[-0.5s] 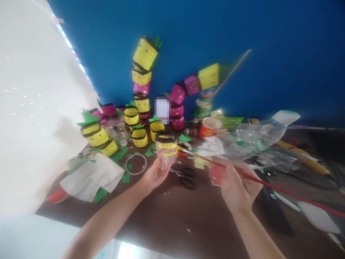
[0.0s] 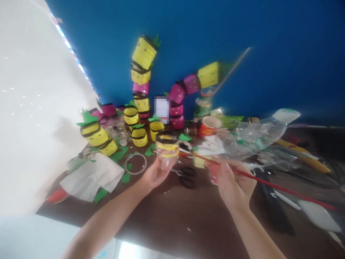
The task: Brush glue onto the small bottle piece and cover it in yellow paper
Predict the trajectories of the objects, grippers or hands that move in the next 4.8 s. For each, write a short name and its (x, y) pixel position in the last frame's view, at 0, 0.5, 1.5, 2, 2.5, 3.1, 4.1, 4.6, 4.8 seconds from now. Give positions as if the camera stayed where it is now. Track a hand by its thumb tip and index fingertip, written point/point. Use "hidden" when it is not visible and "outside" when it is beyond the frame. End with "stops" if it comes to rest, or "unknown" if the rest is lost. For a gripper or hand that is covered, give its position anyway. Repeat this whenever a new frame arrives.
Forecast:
long red paintbrush: (251, 177) (253, 177) (256, 177) (261, 178) (248, 178) (251, 176) (249, 177) stops

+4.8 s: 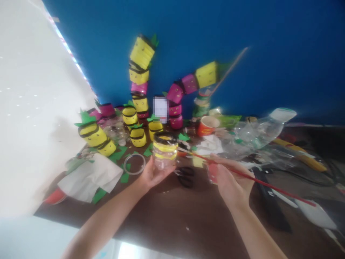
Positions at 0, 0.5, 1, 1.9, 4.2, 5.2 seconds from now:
long red paintbrush: (245, 176) (253, 176) (248, 190) (253, 190) (256, 184) hidden
left hand: (152, 152)/(167, 151) (153, 155)/(166, 151) (163, 160)/(169, 150) (160, 157)/(167, 148) (163, 160)/(169, 150) (157, 158)/(170, 152)
right hand: (217, 164)/(216, 162) (229, 164)/(226, 160) (211, 171)/(208, 171) (217, 169)/(215, 168) (223, 166)/(219, 162) unknown

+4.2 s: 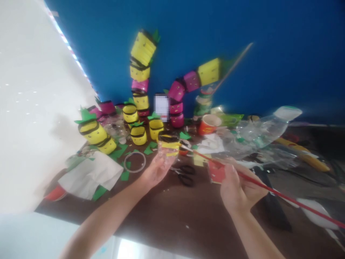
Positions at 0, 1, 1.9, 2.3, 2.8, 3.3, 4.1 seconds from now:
small clear bottle piece with black rim and yellow bands: (168, 147) (168, 149) (167, 149) (167, 150) (153, 142) (153, 140) (158, 142)
long red paintbrush: (259, 183) hidden (257, 175) (257, 175) (244, 166) (204, 134) (223, 135)
left hand: (164, 158)/(169, 148) (157, 156)/(170, 150) (155, 154)/(171, 153) (154, 152)/(170, 153) (143, 146)/(159, 144) (142, 146)/(160, 143) (146, 147)/(163, 146)

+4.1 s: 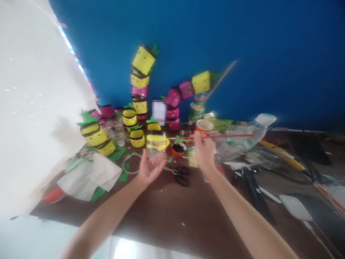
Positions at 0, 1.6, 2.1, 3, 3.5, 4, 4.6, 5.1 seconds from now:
small clear bottle piece with black rim and yellow bands: (156, 145) (165, 149) stops
long red paintbrush: (213, 137) (226, 172) (226, 173) (225, 174) (230, 176) (229, 178) stops
left hand: (145, 149)/(160, 148) (152, 150)/(167, 150) stops
right hand: (196, 131)/(189, 141) (210, 162)/(206, 162) unknown

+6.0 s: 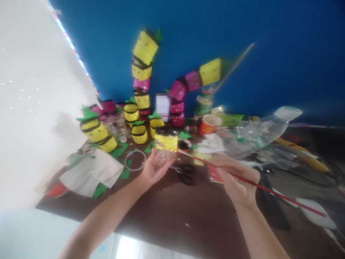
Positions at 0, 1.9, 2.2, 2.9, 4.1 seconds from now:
long red paintbrush: (248, 181) (242, 173) (244, 174) (247, 176) (237, 173)
right hand: (216, 166)/(213, 167) (217, 159)/(213, 159) (220, 161)/(215, 160) (218, 160)/(214, 160) (213, 161)/(209, 161)

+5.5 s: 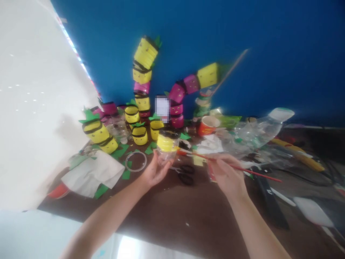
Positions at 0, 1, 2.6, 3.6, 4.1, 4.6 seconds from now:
long red paintbrush: (229, 165) (235, 167) (235, 169) (240, 171) (240, 171) (234, 169)
right hand: (216, 159)/(216, 159) (213, 158)/(213, 158) (215, 160)/(210, 160) (215, 157)/(213, 158) (215, 156)/(213, 157) (211, 159)/(208, 157)

